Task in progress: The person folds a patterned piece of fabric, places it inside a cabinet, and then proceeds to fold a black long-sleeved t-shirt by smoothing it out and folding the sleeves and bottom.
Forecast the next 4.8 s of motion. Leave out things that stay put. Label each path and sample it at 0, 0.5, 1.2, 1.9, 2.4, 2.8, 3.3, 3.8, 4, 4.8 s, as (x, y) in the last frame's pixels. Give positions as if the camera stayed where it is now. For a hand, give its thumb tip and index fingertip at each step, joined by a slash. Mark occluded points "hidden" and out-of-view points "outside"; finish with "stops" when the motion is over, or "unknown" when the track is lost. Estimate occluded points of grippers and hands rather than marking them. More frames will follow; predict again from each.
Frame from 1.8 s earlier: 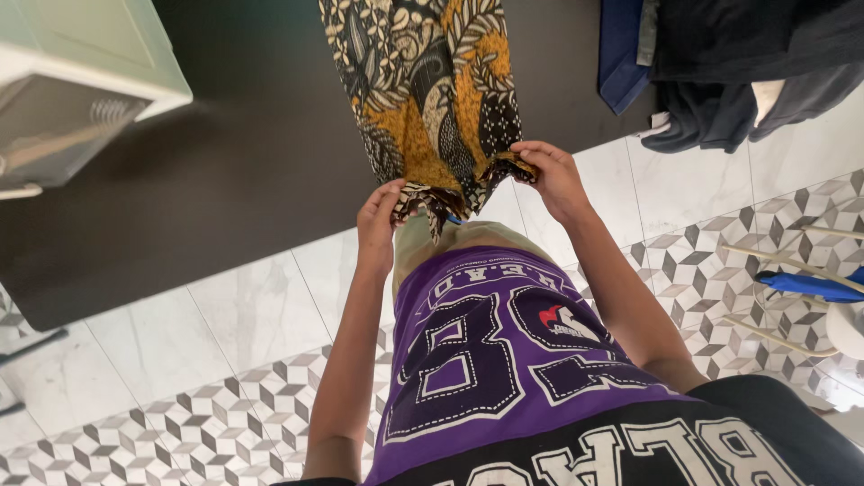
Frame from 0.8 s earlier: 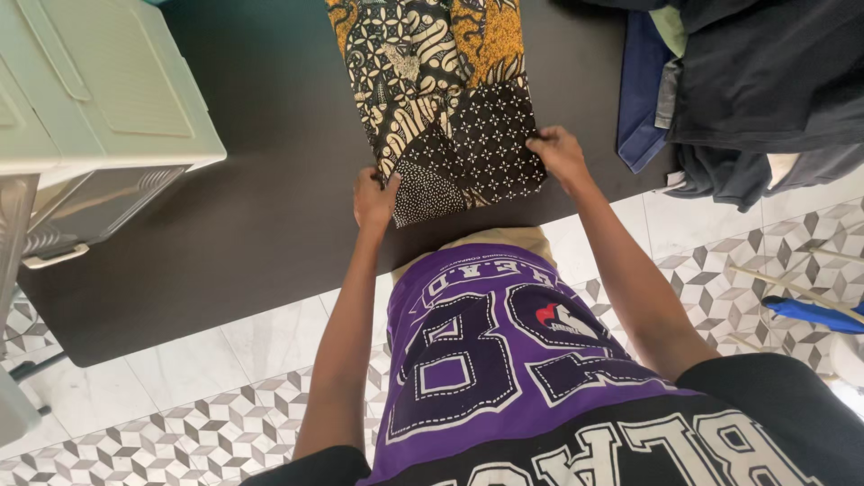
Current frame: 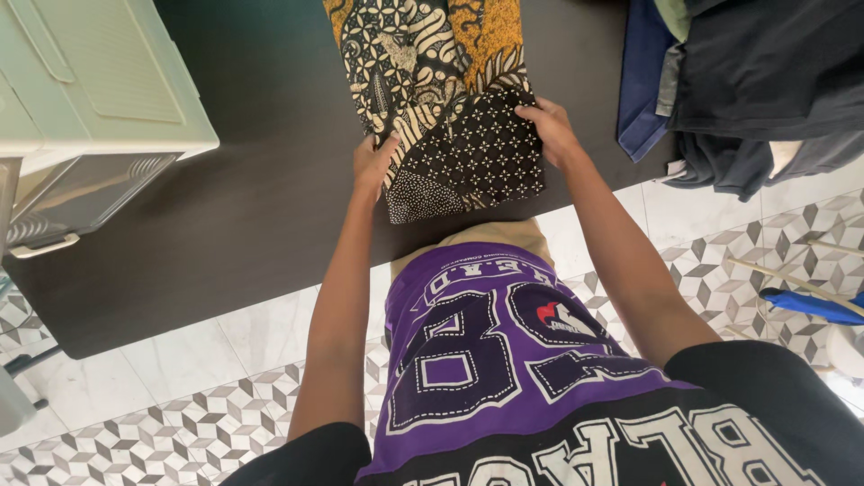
left hand: (395, 137)/(389, 137) (369, 94)/(363, 99) (381, 123)/(373, 124) (392, 186)/(377, 201) (373, 106)/(364, 102) (409, 126)/(379, 95) (413, 127)/(385, 97) (397, 144)/(370, 114) (383, 132)/(350, 106) (423, 227)/(401, 186)
right hand: (519, 109)/(514, 105) (508, 59)/(508, 52) (518, 99)/(519, 98) (530, 154)/(532, 154) (509, 75)/(510, 70) (443, 126)/(451, 81) (510, 84)/(533, 45) (496, 134)/(507, 98) (514, 115)/(529, 80) (514, 196)/(525, 151)

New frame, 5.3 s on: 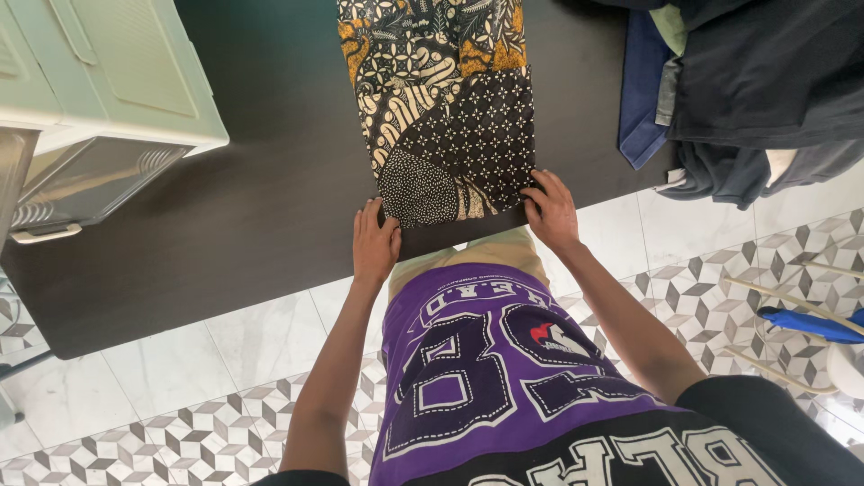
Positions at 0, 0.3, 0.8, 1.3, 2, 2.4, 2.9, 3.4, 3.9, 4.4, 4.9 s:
black and orange batik fabric: (443, 105) (438, 127) (427, 129) (428, 127) (428, 140) (418, 122) (424, 122) (426, 106) (429, 104) (427, 112) (427, 86)
left hand: (397, 230)/(394, 224) (390, 245)/(389, 243) (357, 177)/(356, 178) (395, 239)/(365, 199) (361, 175)/(355, 167) (351, 141)/(347, 143) (353, 119)/(343, 117) (355, 107)/(345, 105) (353, 116)/(343, 118) (349, 98)/(345, 110) (349, 82)/(324, 80)
right hand: (530, 200)/(525, 192) (541, 205)/(537, 198) (523, 174)/(523, 141) (526, 181)/(521, 167) (504, 120)/(512, 132) (491, 120)/(493, 119) (500, 120)/(499, 119) (518, 108)/(519, 113) (514, 118)/(521, 128) (508, 70)/(511, 83) (500, 49)/(515, 37)

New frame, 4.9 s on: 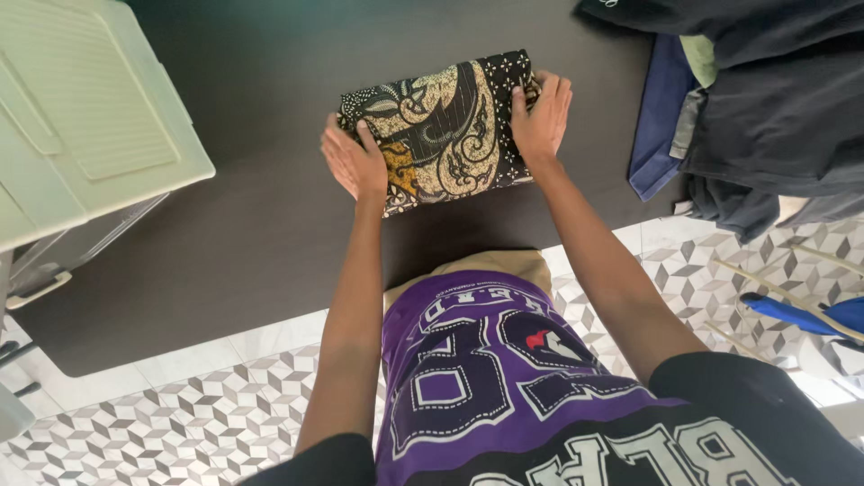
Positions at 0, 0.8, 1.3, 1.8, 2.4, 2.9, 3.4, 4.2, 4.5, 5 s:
black and orange batik fabric: (441, 131) (455, 130) (448, 133) (453, 143) (457, 152) (468, 183) (472, 216) (485, 229) (473, 235) (441, 235)
left hand: (361, 126)/(334, 121) (406, 131)/(378, 100) (364, 111)/(344, 112) (374, 103)/(332, 77) (393, 142)/(350, 117) (398, 185)/(378, 181) (394, 215)/(381, 214) (418, 252)/(411, 253) (411, 264)/(404, 260) (380, 267)/(374, 262)
right hand: (519, 95)/(535, 84) (510, 73)/(529, 28) (517, 68)/(529, 65) (529, 88)/(551, 57) (535, 123)/(561, 86) (549, 166)/(564, 146) (566, 175)/(569, 168) (541, 181)/(538, 172) (526, 179)/(524, 171) (490, 176)/(490, 170)

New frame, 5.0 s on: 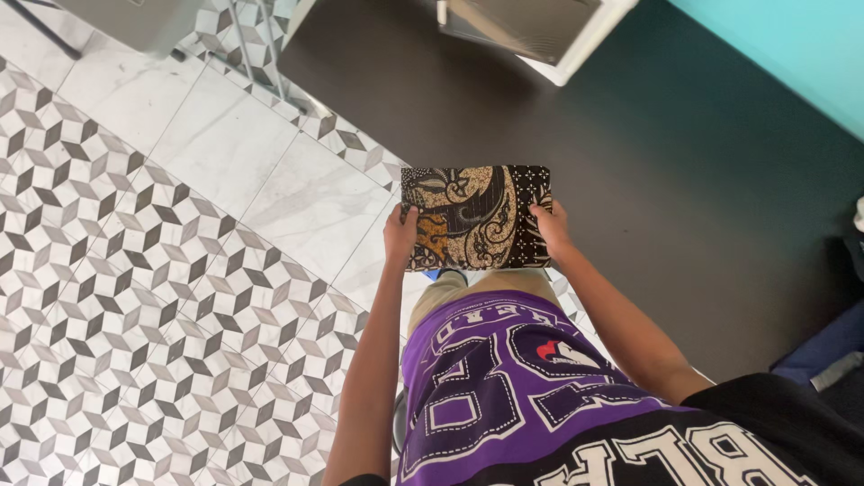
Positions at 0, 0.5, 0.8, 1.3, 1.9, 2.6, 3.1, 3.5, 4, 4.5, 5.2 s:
black and orange batik fabric: (477, 217) (477, 185) (472, 167) (466, 160) (459, 127) (433, 108) (423, 132) (447, 92) outside (496, 17) (502, 49)
smoky translucent cabinet door with white handle: (520, 27) (520, 27) (520, 27) (648, 4) (574, 108) (561, 159) (554, 155) stops
smoky translucent cabinet door with white handle: outside outside outside outside outside (669, 197) (607, 141) stops
left hand: (415, 208)/(407, 206) (414, 167)/(406, 163) (410, 149)/(401, 145) (409, 132)/(395, 129) (415, 97)/(394, 75) (546, 240)/(593, 187) (339, 126)/(310, 106) (371, 110)/(336, 92) outside (444, 3)/outside (407, 125)/(419, 102)
right hand: (534, 206)/(534, 204) (529, 181)/(530, 178) (523, 171)/(526, 174) (513, 110)/(532, 86) (522, 173)/(538, 173) (535, 225)/(544, 229) (468, 179)/(483, 183) (478, 141)/(480, 142) (557, 34)/(566, 35) (518, 40)/(527, 33) (438, 180)/(449, 169)

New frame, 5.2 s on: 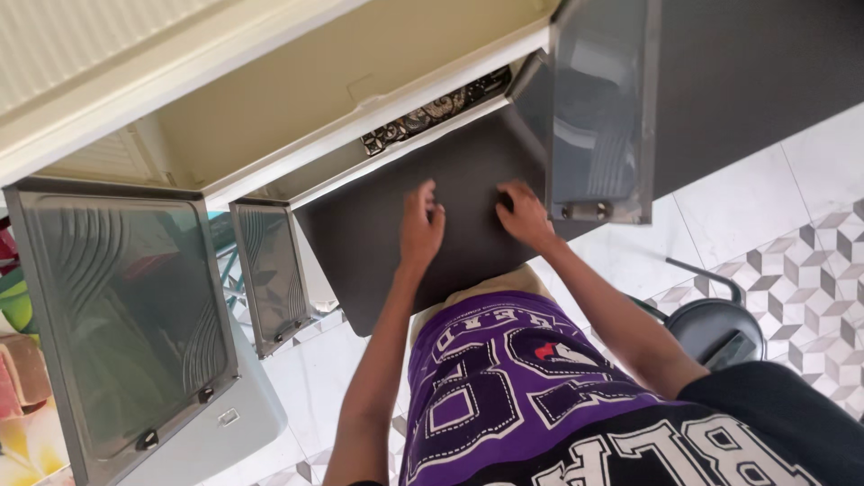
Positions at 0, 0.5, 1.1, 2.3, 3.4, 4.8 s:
left hand: (440, 206)/(431, 182) (479, 289)/(478, 276) (530, 282)/(528, 249) (609, 243)/(616, 201) (770, 213)/(749, 185) outside
right hand: (501, 207)/(500, 188) (530, 261)/(530, 240) (576, 299)/(584, 281) (650, 245)/(677, 218) outside outside

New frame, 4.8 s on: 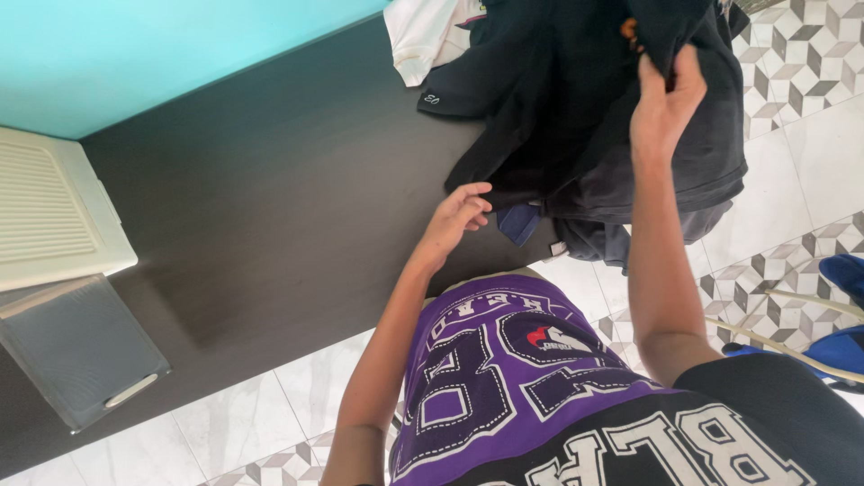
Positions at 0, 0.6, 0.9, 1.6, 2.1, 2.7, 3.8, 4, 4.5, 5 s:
black t-shirt with orange logo: (594, 101) (472, 175) (453, 187) (458, 200) (488, 184) (501, 211) (483, 185) (471, 183) (415, 125) (404, 127)
left hand: (477, 201)/(488, 188) (428, 182)/(409, 136) (414, 188)/(409, 139) (415, 184)/(420, 187) (470, 213)/(458, 186) (467, 216)/(477, 192) (382, 222)/(368, 213) (376, 238)/(362, 235) (297, 76)/(262, 49) (391, 240)/(394, 240)
right hand: (644, 61)/(651, 46) (526, 180)/(491, 165) (506, 221)/(485, 216) (467, 195)/(466, 194) (532, 189)/(520, 182) (595, 175)/(576, 174) (592, 96)/(578, 95) (560, 95)/(547, 93) (499, 14)/(509, 2) (485, 195)/(500, 184)

